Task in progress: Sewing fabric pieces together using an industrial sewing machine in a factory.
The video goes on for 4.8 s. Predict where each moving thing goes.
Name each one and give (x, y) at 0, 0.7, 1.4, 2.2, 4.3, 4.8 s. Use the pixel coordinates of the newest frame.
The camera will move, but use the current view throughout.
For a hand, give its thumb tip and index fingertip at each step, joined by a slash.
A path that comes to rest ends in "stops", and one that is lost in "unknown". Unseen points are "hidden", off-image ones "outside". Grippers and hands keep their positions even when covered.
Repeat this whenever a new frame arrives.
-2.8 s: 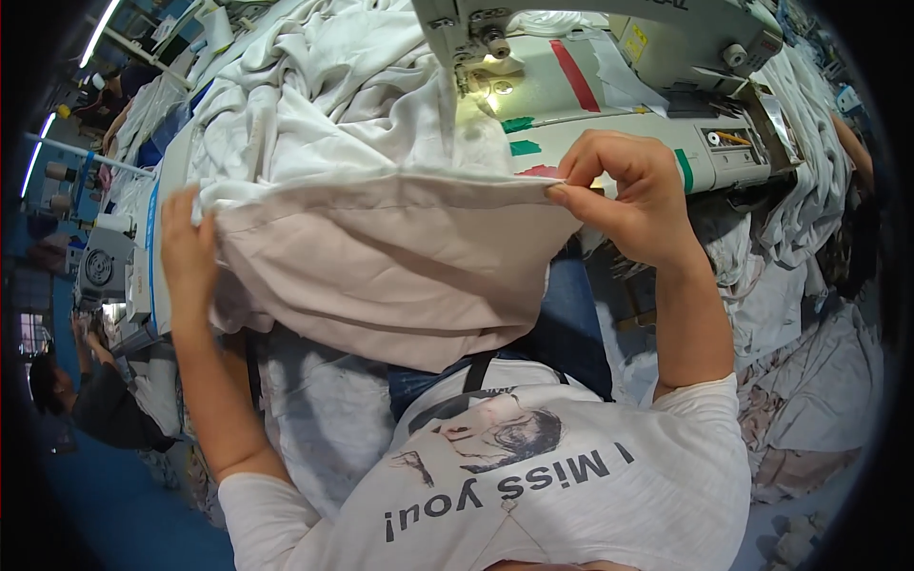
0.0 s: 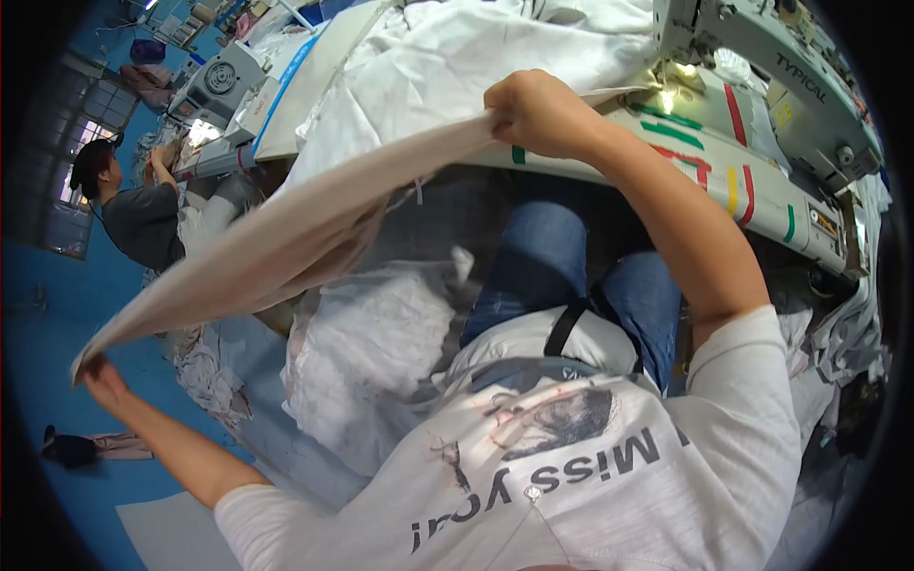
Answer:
large white and pale pink fabric panel: (371, 171) (539, 171) (575, 128) (585, 107) (565, 111) (587, 101)
left hand: (82, 355)/(83, 344) (409, 115)/(421, 103) (519, 65)/(523, 59) (519, 23)/(518, 15) (583, 110)/(594, 103) (582, 71)/(594, 66)
right hand: (508, 121)/(507, 111) (630, 333)/(618, 313) (624, 318)/(618, 299) (661, 210)/(646, 204) (629, 303)/(621, 299) (647, 254)/(646, 245)

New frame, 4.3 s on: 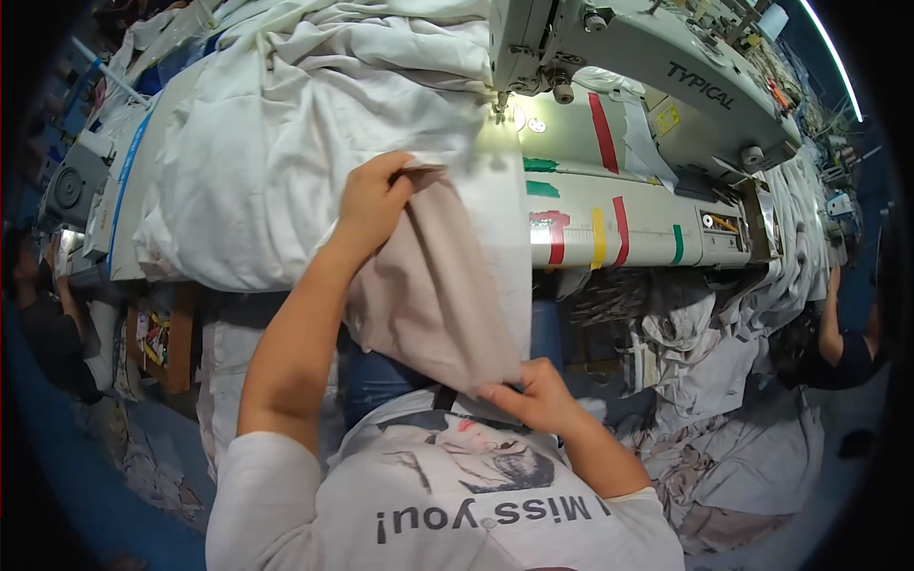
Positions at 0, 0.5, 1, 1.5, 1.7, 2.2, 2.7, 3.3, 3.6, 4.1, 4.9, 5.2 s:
large white and pale pink fabric panel: (378, 193) (408, 168) (403, 133) (404, 103) (391, 94) (287, 128) (261, 247) (331, 251) (353, 249) (350, 212) (424, 160) (426, 137)
left hand: (405, 178)/(418, 165) (406, 121)/(422, 110) (418, 72)/(430, 65) (424, 34)/(433, 29) (399, 27)/(409, 23) (251, 197)/(260, 175) (426, 353)/(442, 347) (451, 382)/(472, 373) (229, 287)/(230, 276) (447, 179)/(453, 155) (488, 44)/(488, 44) (499, 27)/(506, 23)
right hand: (483, 391)/(476, 384) (492, 343)/(490, 333) (489, 257)/(494, 252) (486, 177)/(498, 183) (485, 178)/(490, 161) (517, 269)/(516, 226) (465, 373)/(461, 347) (521, 401)/(519, 400) (489, 415)/(480, 408) (487, 408)/(478, 400) (508, 348)/(497, 336) (512, 295)/(500, 282)

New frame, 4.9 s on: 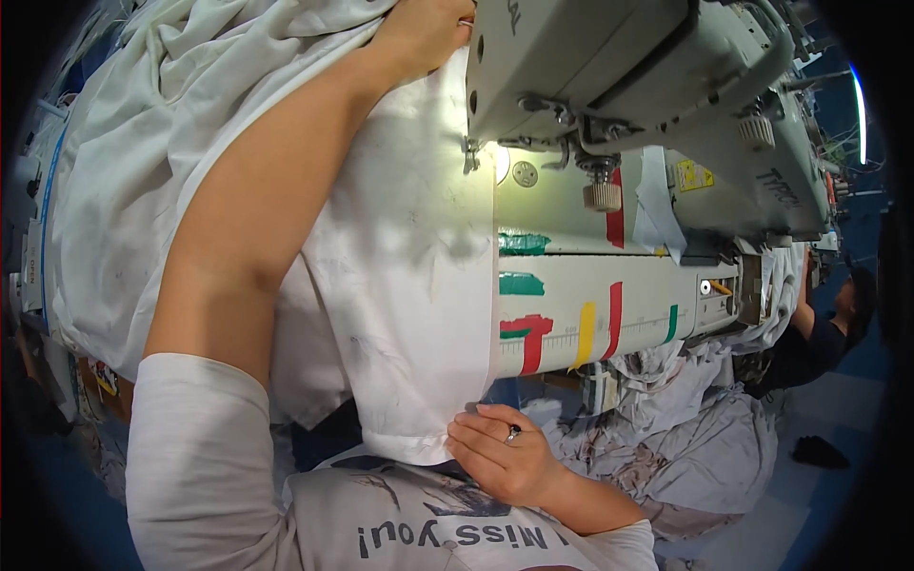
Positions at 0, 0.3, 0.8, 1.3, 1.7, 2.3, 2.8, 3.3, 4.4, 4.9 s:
large white and pale pink fabric panel: (357, 214) (361, 176) (313, 163) (294, 170) (313, 174) (300, 177) (291, 182) (322, 158) (302, 183) (299, 188)
left hand: (466, 20)/(466, 19) outside (469, 34)/(477, 11) (208, 173)/(215, 127) (427, 320)/(479, 295) (418, 340)/(475, 311) (427, 347)/(471, 317) (415, 358)/(478, 341) (636, 180)/(623, 161) (634, 185)/(627, 172)
right hand: (466, 453)/(454, 443) (473, 413)/(459, 400) (462, 357)/(446, 335) (463, 336)/(452, 318) (463, 355)/(459, 334) (559, 187)/(577, 158) (563, 159)/(577, 138) (580, 208)/(598, 164) (454, 395)/(449, 362) (455, 396)/(448, 366)

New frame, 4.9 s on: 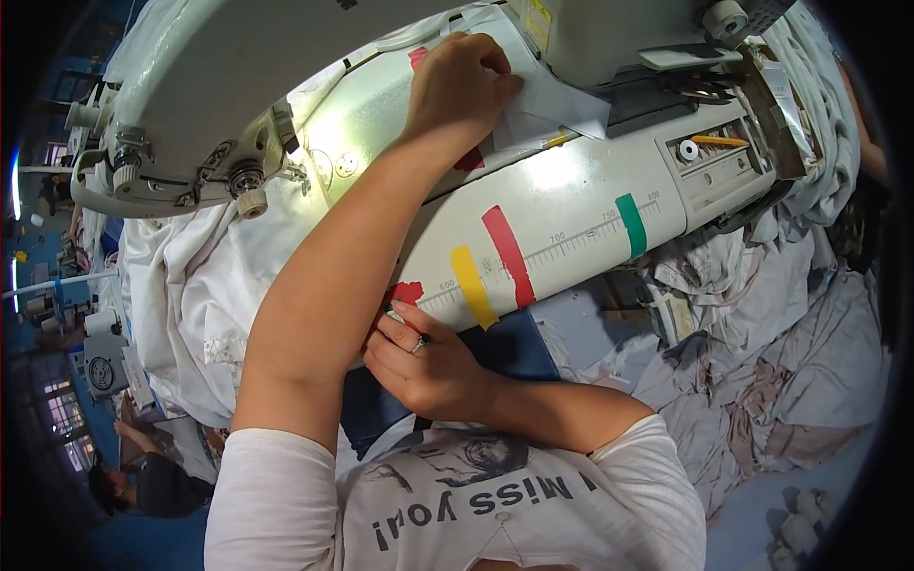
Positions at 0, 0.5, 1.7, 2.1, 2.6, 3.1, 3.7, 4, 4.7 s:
large white and pale pink fabric panel: (200, 278) (206, 285) (240, 281) (238, 280) (229, 261) (223, 252) (221, 252) (221, 248) (225, 244)
small white care label: hidden hidden (460, 206) (467, 194) (496, 227) (329, 222) (318, 201) (323, 199) (287, 170)
left hand: (513, 85)/(499, 76) (460, 118)/(452, 108) (469, 263)/(472, 248) (468, 242)/(472, 224) (467, 236)/(477, 210) (327, 245)/(328, 235) (312, 216)/(317, 206) (314, 211)/(320, 204) (296, 245)/(288, 205)
right hand: (390, 374)/(373, 349) (388, 362)/(371, 342) (399, 378)/(376, 360) (395, 371)/(374, 350) (395, 363)/(375, 345) (410, 366)/(393, 344) (417, 368)/(398, 343) (415, 368)/(399, 343) (387, 340)/(377, 301)

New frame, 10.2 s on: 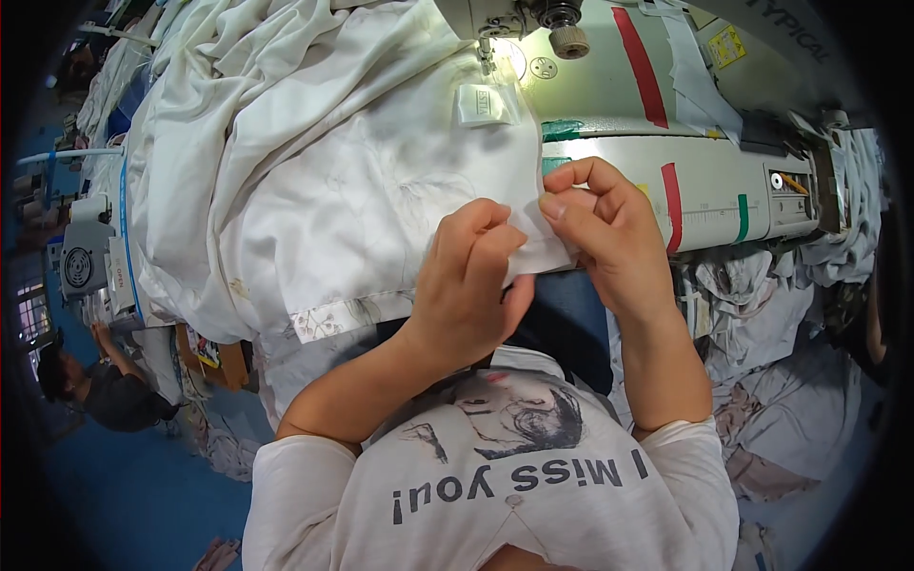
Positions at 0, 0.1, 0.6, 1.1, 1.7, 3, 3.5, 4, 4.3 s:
large white and pale pink fabric panel: (336, 171) (338, 172) (324, 144) (359, 166) (310, 149) (356, 187) (359, 189) (357, 194) (351, 195)
left hand: (522, 268)/(524, 228) (511, 267)/(514, 241) (447, 135)/(438, 119) (410, 33)/(411, 19) (438, 79)/(427, 52) (537, 305)/(551, 277) (507, 307)/(522, 285) (523, 287)/(539, 274) (515, 299)/(525, 277)
right hand: (547, 203)/(546, 188) (551, 221)/(552, 192) (555, 242)/(548, 226) (559, 251)/(545, 253) (553, 250)/(544, 239) (564, 287)/(577, 270) (568, 288)/(581, 276) (581, 289)/(592, 273) (566, 277)/(552, 262)

